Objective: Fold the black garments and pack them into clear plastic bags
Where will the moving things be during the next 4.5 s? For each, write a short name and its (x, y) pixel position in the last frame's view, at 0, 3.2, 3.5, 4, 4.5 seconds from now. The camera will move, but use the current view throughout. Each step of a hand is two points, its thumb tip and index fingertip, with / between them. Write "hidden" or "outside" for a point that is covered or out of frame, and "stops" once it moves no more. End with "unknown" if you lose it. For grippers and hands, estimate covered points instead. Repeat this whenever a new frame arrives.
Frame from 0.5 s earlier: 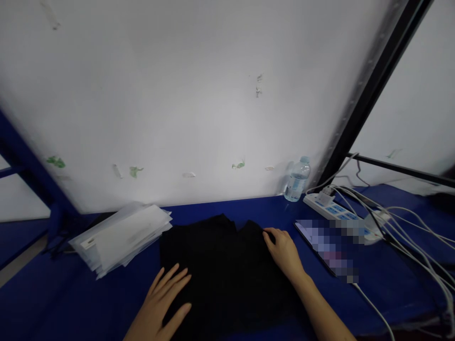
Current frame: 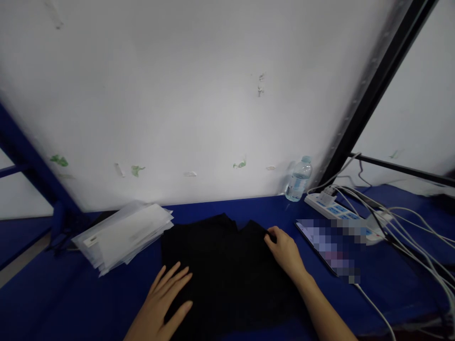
black garment: (226, 270) (215, 276) (209, 271) (201, 269) (202, 270)
left hand: (185, 301)/(194, 272) (181, 296)/(189, 271) (158, 240)/(161, 234) (165, 234)/(165, 238) (165, 234)/(166, 235)

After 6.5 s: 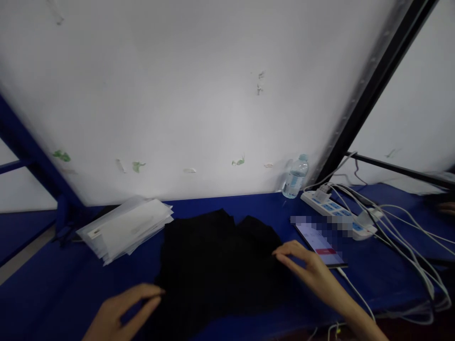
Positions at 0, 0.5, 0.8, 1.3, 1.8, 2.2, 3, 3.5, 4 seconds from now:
black garment: (219, 267) (220, 261) (221, 263) (222, 261) (228, 261) (227, 260) (207, 257) stops
left hand: (155, 284)/(160, 282) (168, 243)/(167, 244) (168, 242)/(165, 245) (169, 241)/(169, 244) (218, 235)/(221, 228) (227, 228)/(229, 233) (168, 244)/(167, 244) (164, 241)/(166, 248) (169, 244)/(171, 249)
right hand: (278, 254)/(273, 255) (261, 228)/(264, 225) (269, 226)/(273, 229) (267, 221)/(273, 228) (264, 225)/(268, 231) (265, 227)/(269, 234) (244, 220)/(246, 223) (234, 227)/(237, 226) (238, 231)/(244, 227)

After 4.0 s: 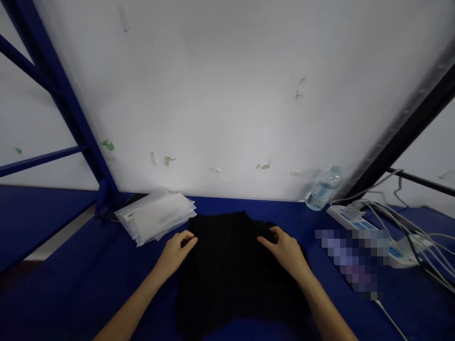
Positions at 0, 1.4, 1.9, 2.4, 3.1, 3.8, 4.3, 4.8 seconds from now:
black garment: (227, 254) (206, 249) (215, 245) (218, 248) (222, 253) (228, 264) (231, 260) (232, 258)
clear plastic bag: (161, 213) (161, 213) (161, 213) (162, 214) (187, 224) (217, 238) (216, 235) (213, 233)
left hand: (195, 237)/(195, 241) (194, 239)/(195, 243) (207, 244)/(204, 238) (189, 227)/(188, 222) (194, 226)/(191, 231) (223, 242)/(224, 247) (227, 244)/(229, 250) (224, 245)/(226, 252)
right hand: (261, 235)/(267, 232) (208, 264)/(201, 265) (224, 237)/(229, 232) unknown

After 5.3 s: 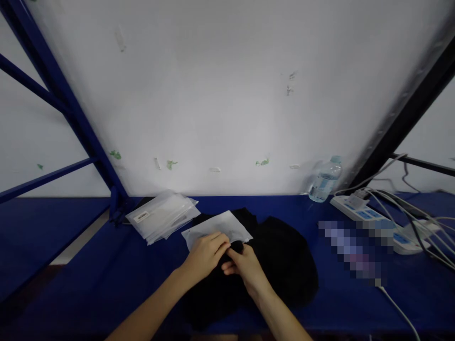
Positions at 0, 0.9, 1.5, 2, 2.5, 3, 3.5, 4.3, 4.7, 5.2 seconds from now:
black garment: (233, 248) (225, 236) (225, 235) (220, 233) (222, 234) (220, 239) (221, 236) (222, 235) (282, 207) (286, 206)
clear plastic bag: (217, 231) (214, 232) (216, 231) (217, 231) (220, 232) (220, 237) (218, 235) (219, 235) (282, 207) (286, 206)
left hand: (228, 241)/(229, 249) (247, 242)/(248, 237) (242, 239)/(246, 240) (240, 235)/(244, 236) (234, 247)/(239, 250) (207, 256)/(211, 249) (218, 248)/(218, 225) (216, 251)/(216, 227) (213, 256)/(213, 230) (198, 218)/(200, 218)
right hand: (222, 242)/(224, 246) (256, 238)/(245, 230) (254, 234)/(248, 237) (255, 235)/(250, 238) (256, 234)/(252, 238) (256, 236)/(251, 237) (233, 224)/(240, 231) (234, 218)/(237, 222) (297, 196)/(298, 200) (244, 209)/(242, 208)

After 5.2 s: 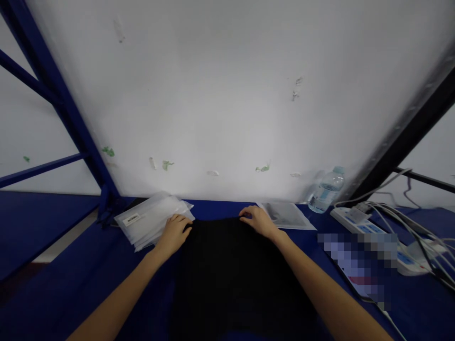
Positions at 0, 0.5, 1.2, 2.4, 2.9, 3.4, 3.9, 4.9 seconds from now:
black garment: (224, 260) (226, 265) (234, 270) (233, 279) (235, 276) (238, 273) (209, 263) (206, 256)
left hand: (191, 224)/(193, 224) (190, 259)/(195, 255) (184, 265)/(197, 252) (177, 240)/(171, 251) (185, 244)/(181, 244) (188, 239)/(189, 243) (185, 238)/(188, 243) (190, 244)/(193, 245)
right hand: (240, 217)/(238, 215) (255, 239)/(249, 237) (266, 231)/(263, 230) (281, 243)/(283, 247) (290, 252)/(296, 260) (292, 237)/(298, 245) (226, 247)/(231, 252) (220, 243)/(224, 238)

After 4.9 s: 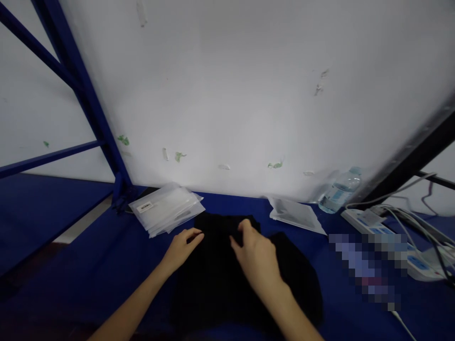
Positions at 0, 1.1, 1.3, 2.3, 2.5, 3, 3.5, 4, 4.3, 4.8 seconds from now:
black garment: (219, 246) (220, 248) (222, 251) (235, 267) (233, 262) (227, 250) (230, 247) (230, 247) (225, 241) (223, 238)
clear plastic bag with barcode label: (164, 206) (164, 206) (164, 205) (208, 229) (218, 234) (224, 233) (218, 232) (218, 231) (219, 230) (222, 237)
left hand: (203, 234)/(205, 235) (208, 245)/(207, 239) (178, 211)/(177, 209) unknown
right hand: (234, 235)/(238, 231) (221, 248)/(221, 241) (219, 250)/(218, 246) (245, 268)/(237, 265) (239, 259)/(232, 253) (236, 258)/(229, 248) (238, 242)/(234, 250) unknown

